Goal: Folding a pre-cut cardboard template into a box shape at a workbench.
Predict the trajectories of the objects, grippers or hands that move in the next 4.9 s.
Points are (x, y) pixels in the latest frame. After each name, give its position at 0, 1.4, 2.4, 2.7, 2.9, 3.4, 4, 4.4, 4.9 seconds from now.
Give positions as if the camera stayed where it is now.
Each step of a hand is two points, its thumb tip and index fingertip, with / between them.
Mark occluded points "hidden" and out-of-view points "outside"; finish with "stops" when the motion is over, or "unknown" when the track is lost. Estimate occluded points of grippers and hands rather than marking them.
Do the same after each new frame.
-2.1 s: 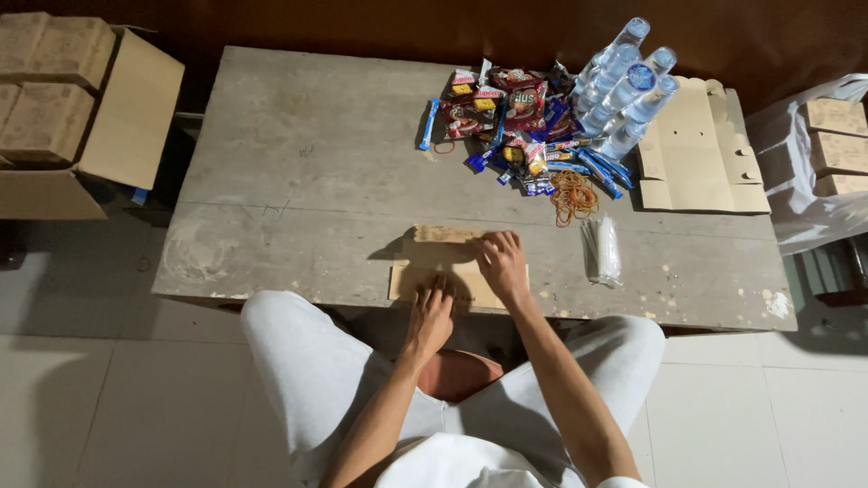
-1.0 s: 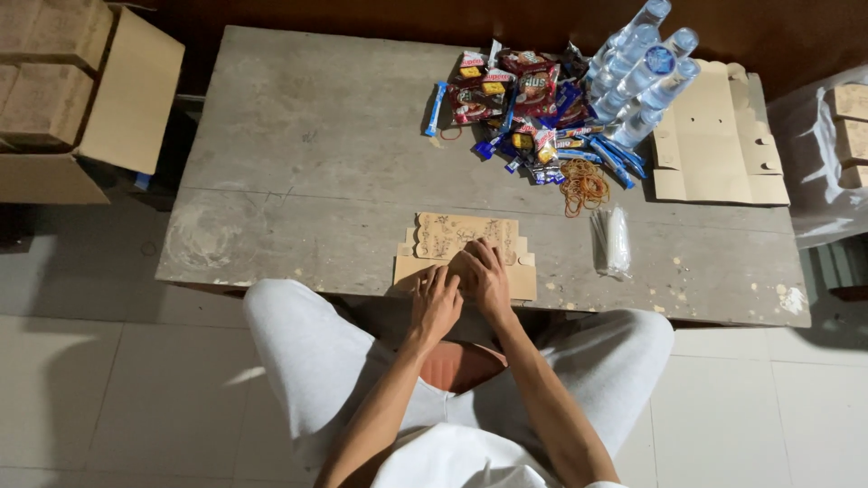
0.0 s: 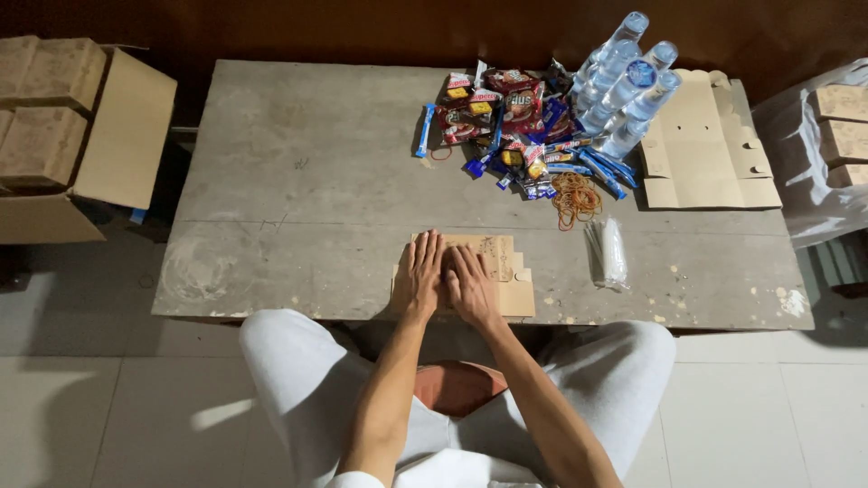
left hand: (441, 267)/(442, 234) (455, 260)/(443, 235) (455, 259)/(446, 235) (440, 260)/(426, 234) (440, 261)/(426, 235) (433, 277)/(427, 243) (438, 261)/(426, 238) (436, 261)/(425, 238) (465, 289)/(458, 288)
right hand: (448, 273)/(451, 249) (469, 260)/(493, 232) (470, 261)/(493, 234) (470, 260)/(492, 234) (467, 259)/(490, 234) (422, 256)/(433, 231) (476, 261)/(493, 234) (456, 291)/(459, 244) (469, 260)/(457, 245)

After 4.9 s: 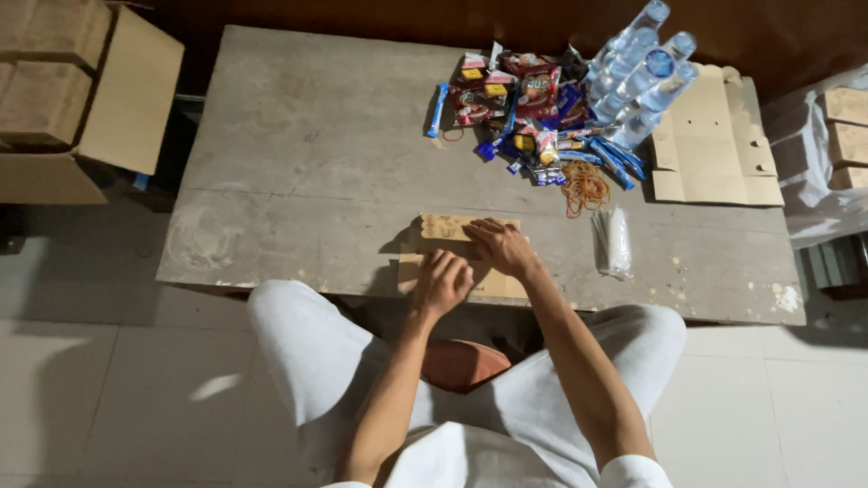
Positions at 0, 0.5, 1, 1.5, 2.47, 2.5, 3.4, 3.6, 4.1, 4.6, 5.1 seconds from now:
left hand: (472, 271)/(465, 270) (469, 285)/(469, 283) (462, 303)/(465, 293) (464, 306)/(470, 288) (473, 278)/(469, 276) (473, 272)/(470, 268) (456, 253)/(458, 221) (464, 255)/(456, 223) (458, 259)/(455, 222) (465, 251)/(455, 223) (512, 246)/(505, 224)
right hand: (476, 243)/(465, 228) (487, 210)/(475, 199) (490, 210)/(473, 196) (476, 270)/(466, 248) (468, 305)/(465, 271) (465, 305)/(466, 273) (468, 258)/(470, 233) (452, 243)/(456, 222) (459, 237)/(471, 218) (493, 243)/(507, 220) (496, 251)/(504, 222)

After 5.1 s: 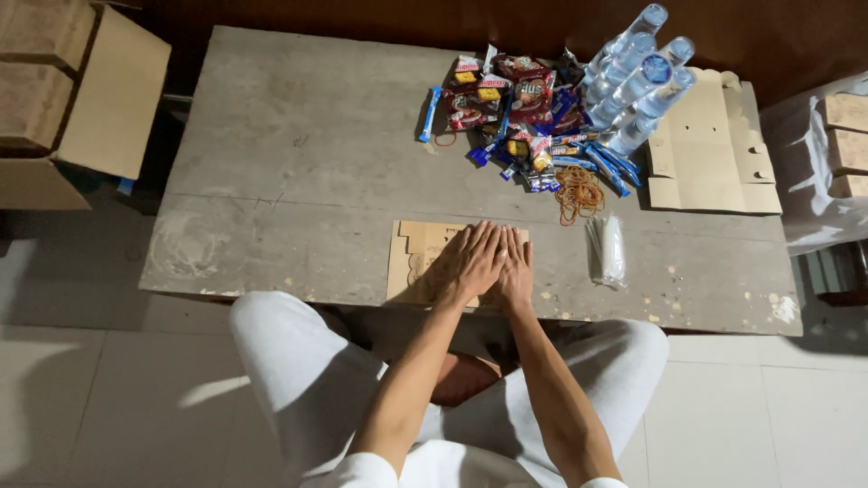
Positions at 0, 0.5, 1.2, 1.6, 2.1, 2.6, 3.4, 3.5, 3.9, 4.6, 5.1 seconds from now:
brown pre-cut cardboard box template: (460, 264) (459, 263) (457, 264) (459, 265) (459, 266) (464, 258) (462, 247) (460, 245) (462, 236) stops
left hand: (507, 253)/(500, 230) (490, 254)/(478, 227) (426, 250)/(414, 223) (426, 251)/(416, 225) (390, 244)/(381, 221) (455, 330)/(452, 309) (461, 307)/(453, 289) (462, 313)/(452, 299) (462, 321)/(455, 311) (469, 312)/(471, 296) (498, 305)/(475, 292)
right hand: (491, 258)/(499, 228) (484, 253)/(501, 226) (486, 252)/(503, 226) (448, 296)/(456, 251) (450, 317)/(447, 268) (473, 262)/(464, 250) (495, 210)/(492, 206) (493, 192)/(490, 188) (478, 160)/(478, 157) (526, 277)/(532, 262) (512, 298)/(523, 293)

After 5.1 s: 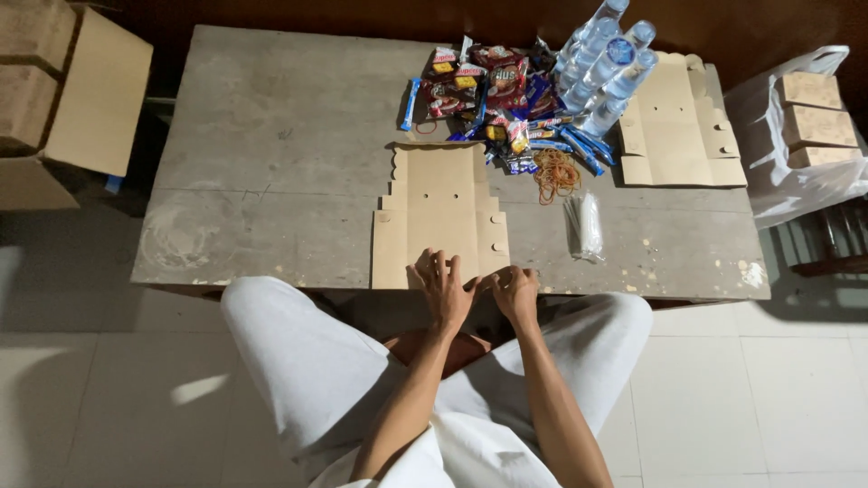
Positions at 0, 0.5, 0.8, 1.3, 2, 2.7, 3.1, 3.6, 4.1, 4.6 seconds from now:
left hand: (481, 280)/(458, 268) (477, 282)/(460, 266) (475, 285)/(459, 264) (476, 287)/(459, 262) (462, 271)/(455, 251) (456, 292)/(468, 262) (455, 290)/(467, 265) (470, 284)/(468, 264) (458, 296)/(468, 265) (453, 290)/(467, 265)
right hand: (495, 276)/(506, 272) (512, 267)/(500, 265) (496, 277)/(493, 271) (483, 274)/(485, 270) (480, 277)/(479, 266) (477, 278)/(476, 258) (477, 291)/(474, 277) (477, 301)/(477, 292) (479, 280)/(476, 269) (477, 279)/(476, 266)

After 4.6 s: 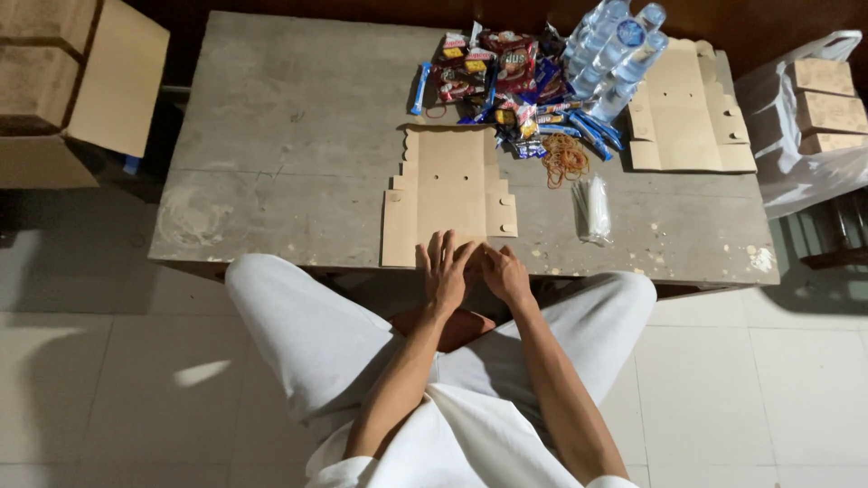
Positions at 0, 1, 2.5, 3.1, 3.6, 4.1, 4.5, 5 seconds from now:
left hand: (459, 269)/(473, 244) (422, 276)/(426, 259) (413, 277)/(414, 260) (418, 271)/(413, 244) (414, 266)/(413, 242) (418, 288)/(413, 265) (420, 282)/(413, 261) (418, 265)/(412, 243)
right hand: (483, 258)/(482, 246) (425, 265)/(425, 248) (430, 291)/(433, 236) (430, 299)/(427, 245) (437, 281)/(423, 245) (425, 294)/(427, 245) (427, 294)/(426, 246) (429, 288)/(426, 246)

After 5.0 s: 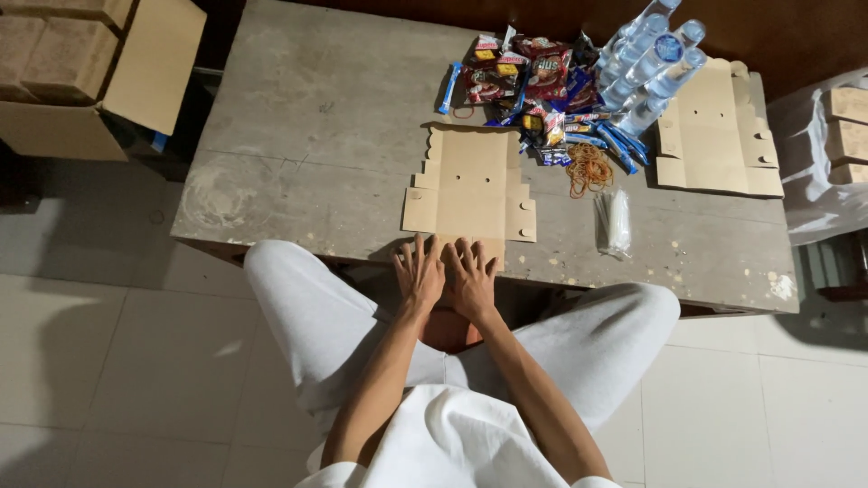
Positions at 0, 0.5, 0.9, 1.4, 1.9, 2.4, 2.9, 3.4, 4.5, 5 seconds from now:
left hand: (438, 263)/(434, 240) (431, 267)/(426, 238) (404, 239)/(403, 217) (446, 260)/(420, 209) (437, 263)/(431, 208) (443, 256)/(442, 217) (451, 261)/(448, 226) (450, 254)/(453, 217) (443, 226)/(450, 197) (450, 252)/(448, 213)
right hand: (447, 287)/(448, 244) (457, 268)/(445, 237) (437, 248)/(436, 208) (438, 246)/(432, 210) (443, 263)/(447, 211) (460, 247)/(458, 197) (446, 255)/(450, 223) (446, 259)/(450, 224) (443, 261)/(448, 218) (447, 257)/(449, 225)

